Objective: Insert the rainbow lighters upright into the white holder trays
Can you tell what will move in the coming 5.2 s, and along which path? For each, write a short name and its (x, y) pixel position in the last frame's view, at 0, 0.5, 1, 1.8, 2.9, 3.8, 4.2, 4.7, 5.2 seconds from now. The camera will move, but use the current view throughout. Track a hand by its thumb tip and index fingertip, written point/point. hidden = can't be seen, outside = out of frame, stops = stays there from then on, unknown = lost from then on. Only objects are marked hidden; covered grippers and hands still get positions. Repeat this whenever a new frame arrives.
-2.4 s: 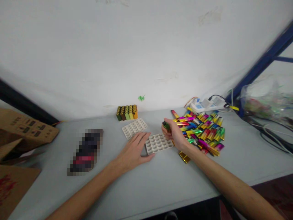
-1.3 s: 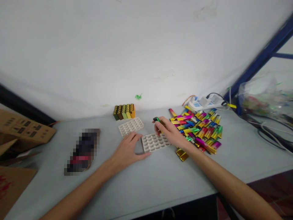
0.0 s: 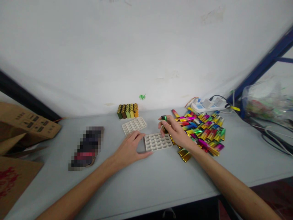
white holder tray: (158, 142) (152, 135) (154, 139) (139, 143) (154, 146) stops
white holder tray: (134, 126) (135, 124) (140, 131) (140, 126) (153, 134) (151, 131) stops
green and gold lighter: (164, 122) (171, 126) (171, 126) (173, 127) (162, 126) (152, 121) stops
magenta and gold lighter: hidden hidden hidden hidden hidden hidden (174, 124) (170, 118) (166, 122)
left hand: (150, 152)/(147, 138) (145, 145)/(140, 133) (145, 150)/(142, 137) (133, 133)/(130, 121) (150, 144)/(151, 139) (148, 141)/(149, 136) (147, 139)/(148, 135) (143, 142)/(145, 133) (143, 143)/(145, 133)
right hand: (163, 122)/(159, 121) (162, 125)/(169, 132) (160, 123)/(169, 132) (160, 125)/(170, 132) (157, 126)/(161, 130) (162, 124)/(161, 119) (173, 130)/(172, 128) (169, 119)/(168, 118) (163, 120)/(163, 126)

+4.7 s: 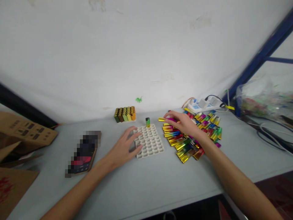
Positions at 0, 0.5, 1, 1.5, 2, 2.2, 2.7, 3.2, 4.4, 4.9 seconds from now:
magenta and gold lighter: (167, 120) (162, 124) (161, 126) (161, 130) (159, 124) (156, 124) stops
blue and gold lighter: hidden hidden hidden hidden hidden hidden hidden (173, 123) (162, 122) (160, 122)
right hand: (166, 121)/(165, 119) (159, 122)/(160, 128) (154, 126)/(161, 133) (153, 130)/(160, 137) (157, 122)/(161, 127) (157, 123)/(159, 126) (157, 125)/(156, 124) (170, 127)/(168, 124) (158, 120)/(165, 125) (156, 122)/(159, 128)

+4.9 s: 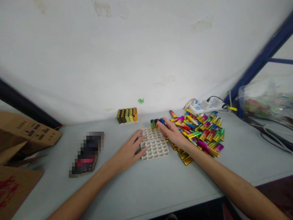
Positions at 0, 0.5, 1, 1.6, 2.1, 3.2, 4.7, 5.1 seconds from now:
blue and gold lighter: (163, 123) (165, 128) (159, 125) (150, 123) stops
blue and gold lighter: hidden hidden hidden hidden hidden (175, 122) hidden (159, 128)
right hand: (158, 123)/(161, 128) (158, 128)/(162, 134) (156, 127)/(156, 127) (147, 124)/(147, 123) (149, 127)/(146, 121) (173, 124)/(169, 121) unknown

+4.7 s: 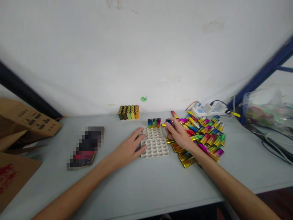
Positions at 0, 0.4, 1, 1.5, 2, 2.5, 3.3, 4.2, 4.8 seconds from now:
blue and gold lighter: hidden (160, 127) (151, 126) stops
red and gold lighter: hidden hidden hidden hidden (188, 120) (179, 122) (167, 132) (166, 130) (155, 123)

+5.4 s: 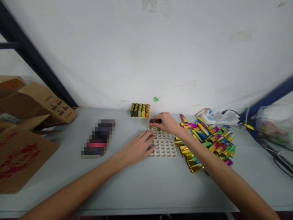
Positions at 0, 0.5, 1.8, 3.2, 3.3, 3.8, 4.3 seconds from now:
red and gold lighter: hidden hidden (186, 139) (184, 129) (184, 130) (176, 131) (155, 127)
right hand: (150, 125)/(151, 124) (150, 126)/(149, 121) (190, 142)/(189, 139) (180, 126)/(184, 137) (179, 128)/(183, 138) (174, 130)/(174, 135) (153, 127)/(154, 127)

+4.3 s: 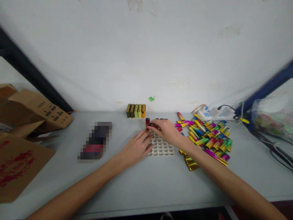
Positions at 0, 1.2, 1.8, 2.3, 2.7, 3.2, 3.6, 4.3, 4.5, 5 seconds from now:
pink and gold lighter: hidden hidden hidden (193, 133) (186, 126) (185, 133) (185, 131) (185, 131) hidden hidden
gold lighter: hidden hidden hidden hidden hidden hidden hidden (189, 143) (184, 131) (172, 134)
right hand: (149, 127)/(150, 127) (187, 123)/(185, 122) (199, 131)/(199, 132) (192, 137)/(193, 138) (185, 125)/(188, 129) (183, 129)/(187, 133) (199, 126)/(199, 127) (193, 145)/(192, 142) (185, 137)/(186, 135) (172, 130)/(173, 131)

